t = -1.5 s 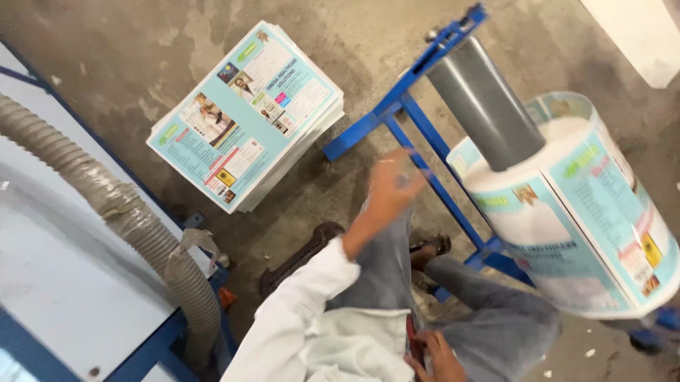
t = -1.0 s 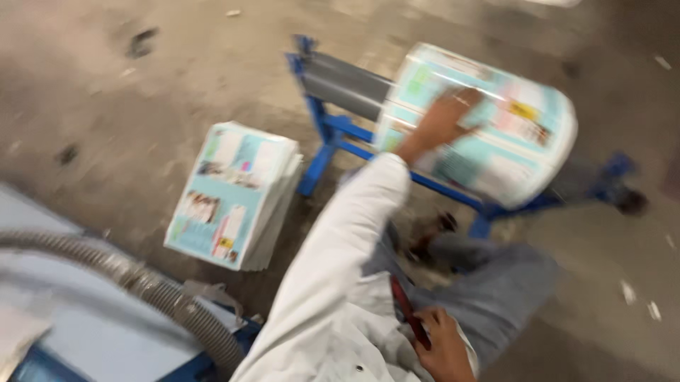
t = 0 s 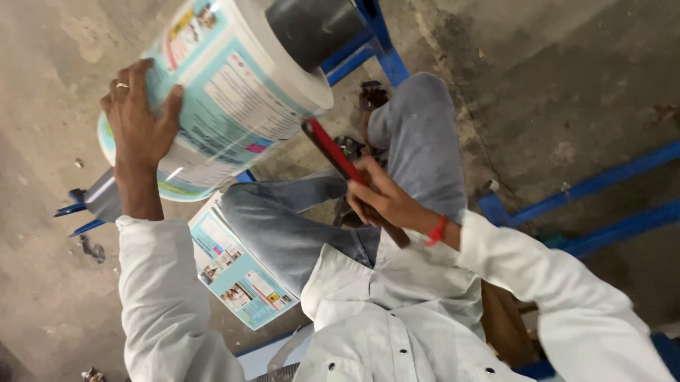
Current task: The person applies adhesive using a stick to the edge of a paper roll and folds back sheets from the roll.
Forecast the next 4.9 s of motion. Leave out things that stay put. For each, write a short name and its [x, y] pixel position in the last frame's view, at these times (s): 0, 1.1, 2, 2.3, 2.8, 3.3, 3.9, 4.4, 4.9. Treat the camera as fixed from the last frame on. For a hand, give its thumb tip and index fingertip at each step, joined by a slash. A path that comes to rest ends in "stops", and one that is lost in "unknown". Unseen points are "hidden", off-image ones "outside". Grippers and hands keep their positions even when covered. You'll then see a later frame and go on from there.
red blade stick with brown handle: [356, 183] [341, 120] [331, 138] [375, 93] [374, 55] [393, 88] [363, 113] [402, 64] [353, 99]
large roll of printed paper: [218, 90] [226, 76] [246, 35] [266, 38] [270, 28] [254, 30] [276, 25] [275, 44] [265, 22]
bunch of printed turquoise sheets: hidden hidden [245, 21] outside outside [259, 20] outside outside [267, 10]
left hand: [181, 90]/[150, 61] [197, 88]/[162, 64] [255, 102]/[217, 53] outside [228, 20]/outside [307, 90]/[240, 41] [252, 64]/[234, 11] [236, 63]/[216, 23] [299, 71]/[250, 31]
right hand: [353, 188]/[350, 181] [336, 113]/[328, 120] [316, 121]/[319, 137] [362, 79]/[363, 95] [370, 48]/[366, 46] [389, 77]/[379, 88] [357, 103]/[362, 122] [398, 56]/[395, 72] [343, 62]/[346, 82]

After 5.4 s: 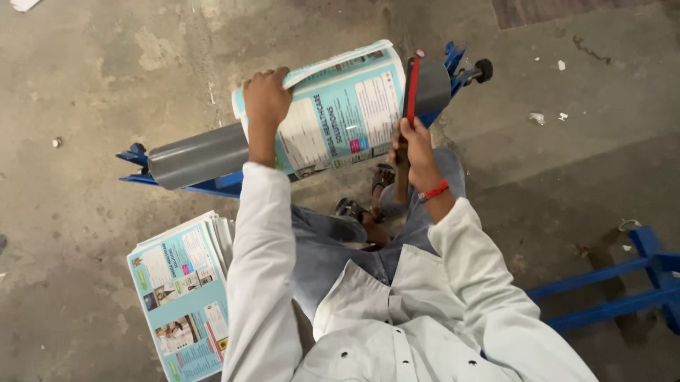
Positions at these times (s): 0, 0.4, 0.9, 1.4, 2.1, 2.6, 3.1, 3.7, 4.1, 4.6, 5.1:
red blade stick with brown handle: [406, 129] [374, 168] [407, 136] [404, 125] [398, 131] [357, 178] [368, 158] [404, 102] [374, 161] [405, 128] [385, 145]
large roll of printed paper: [324, 115] [323, 110] [325, 114] [323, 106] [325, 104] [321, 106] [317, 107] [322, 108] [325, 91] [321, 110] [333, 117]
bunch of printed turquoise sheets: [313, 66] [312, 73] [325, 97] [308, 61] [303, 50] [318, 89] [315, 83] [311, 68] [321, 73] [299, 62] [331, 74]
left hand: [288, 84]/[288, 69] [295, 119]/[286, 80] [306, 136]/[295, 99] [279, 82]/[275, 63] [279, 93]/[273, 62] [303, 130]/[284, 95] [297, 135]/[281, 97] [295, 114]/[281, 78] [310, 130]/[291, 90] [271, 89]/[269, 73] [306, 112]/[299, 73]
right hand: [403, 115]/[398, 124] [367, 153]/[366, 165] [404, 120]/[398, 133] [402, 115]/[398, 126] [397, 125]/[394, 137] [346, 157]/[346, 168] [367, 127]/[363, 138] [401, 90]/[397, 102] [362, 137]/[361, 149] [402, 116]/[398, 126] [403, 108]/[387, 118]

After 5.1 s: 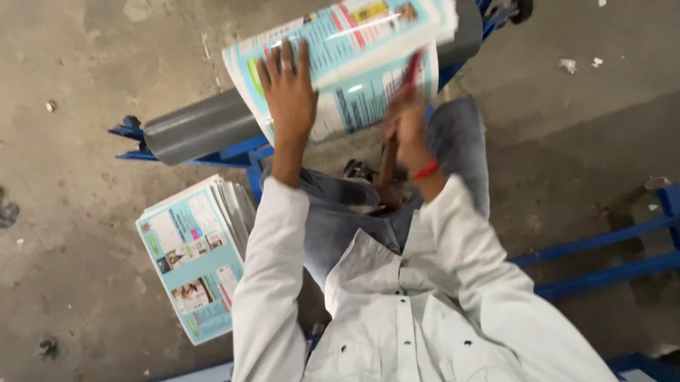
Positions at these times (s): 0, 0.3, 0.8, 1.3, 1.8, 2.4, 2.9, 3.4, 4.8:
red blade stick with brown handle: [398, 122] [403, 128] [419, 76] [417, 83] [374, 152] [372, 140] [427, 73] [402, 135] [397, 292]
large roll of printed paper: [340, 90] [346, 81] [316, 84] [330, 74] [341, 66] [343, 83] [340, 83] [337, 75] [271, 161]
bunch of printed turquoise sheets: [338, 40] [339, 20] [311, 57] [299, 14] [316, 55] [322, 62] [321, 32] [291, 19] [330, 93]
left hand: [310, 85]/[302, 40] [296, 71]/[289, 36] [300, 102]/[284, 65] [267, 53]/[263, 23] [298, 98]/[287, 70] [297, 108]/[293, 79] [290, 70]/[279, 35] [279, 36]/[273, 9] [311, 143]/[311, 116]
right hand: [419, 80]/[401, 91] [404, 120]/[401, 131] [424, 70]/[412, 77] [407, 72]/[405, 84] [356, 130]/[358, 144] [365, 109]/[366, 125] [418, 57]/[413, 71] [392, 108]/[392, 120] [438, 194]/[429, 196]

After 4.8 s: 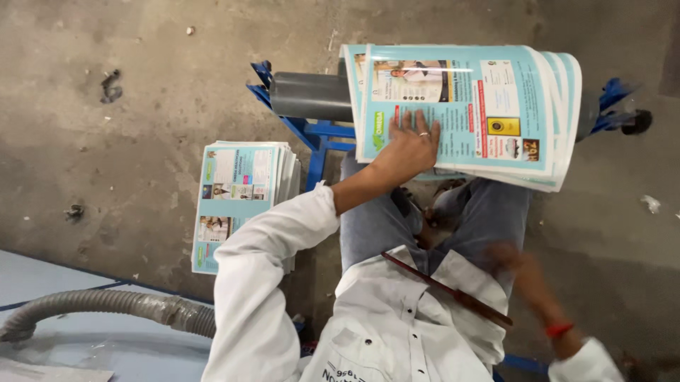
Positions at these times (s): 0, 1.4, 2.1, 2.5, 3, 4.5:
bunch of printed turquoise sheets: [462, 115] [520, 145] [451, 192] [449, 202] [464, 200] [503, 114]
left hand: [419, 147]/[433, 125] [367, 186]/[405, 169] [323, 185]/[335, 189] [324, 162]/[337, 165] [338, 113]/[348, 109] [442, 184]/[437, 168]
right hand: [499, 253]/[486, 251] [510, 221]/[519, 197] [554, 168]/[593, 164] [542, 170]/[538, 171] [546, 203]/[548, 191] [522, 33]/outside

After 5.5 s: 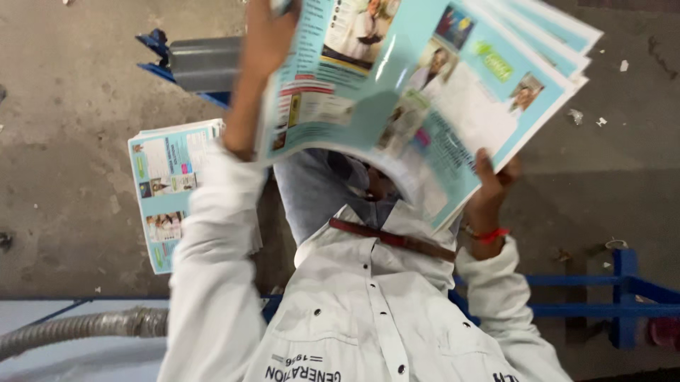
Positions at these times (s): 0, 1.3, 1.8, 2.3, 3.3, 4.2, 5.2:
red blade stick with brown handle: [393, 240] [393, 240] [393, 240] [393, 240] [492, 90] [493, 76] [492, 79]
large roll of printed paper: [373, 36] [373, 36] [373, 36] [373, 36] [408, 47] [409, 41] [403, 38]
bunch of printed turquoise sheets: [425, 95] [318, 110] [166, 187] [196, 187] [210, 183] stops
left hand: [277, 20]/[270, 7] [249, 176]/[241, 172] [193, 238]/[193, 241] [196, 239]/[198, 246] [385, 6]/outside outside outside
right hand: [493, 147]/[493, 150] [468, 127]/[475, 114] [164, 149]/[147, 127] [313, 190]/[317, 184] [487, 92]/[482, 93] [496, 67]/[487, 71] [489, 73]/[483, 80]

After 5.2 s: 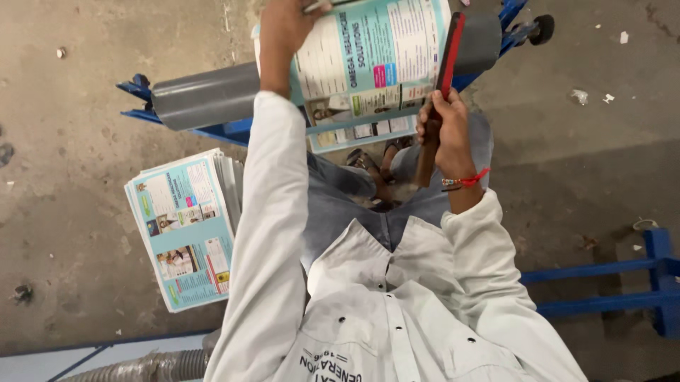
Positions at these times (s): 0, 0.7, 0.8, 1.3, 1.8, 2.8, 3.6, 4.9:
red blade stick with brown handle: [439, 101] [419, 101] [439, 89] [395, 145] [449, 84] [392, 158] [473, 72] [453, 125]
bunch of printed turquoise sheets: [319, 8] [302, 14] [330, 12] [356, 49] [347, 32] [347, 60] [361, 35] outside
left hand: [324, 12]/[313, 1] [307, 27]/[313, 3] [310, 24]/[314, 1] [332, 90]/[320, 48] [319, 74]/[317, 36] [324, 104]/[317, 64] [328, 59]/[325, 21] [311, 2]/[306, 3]
right hand: [437, 94]/[432, 101] [413, 90]/[412, 97] [432, 77]/[430, 86] [387, 123]/[383, 132] [446, 70]/[440, 79] [384, 117]/[383, 123] [470, 73]/[477, 78] [456, 109]/[444, 116]

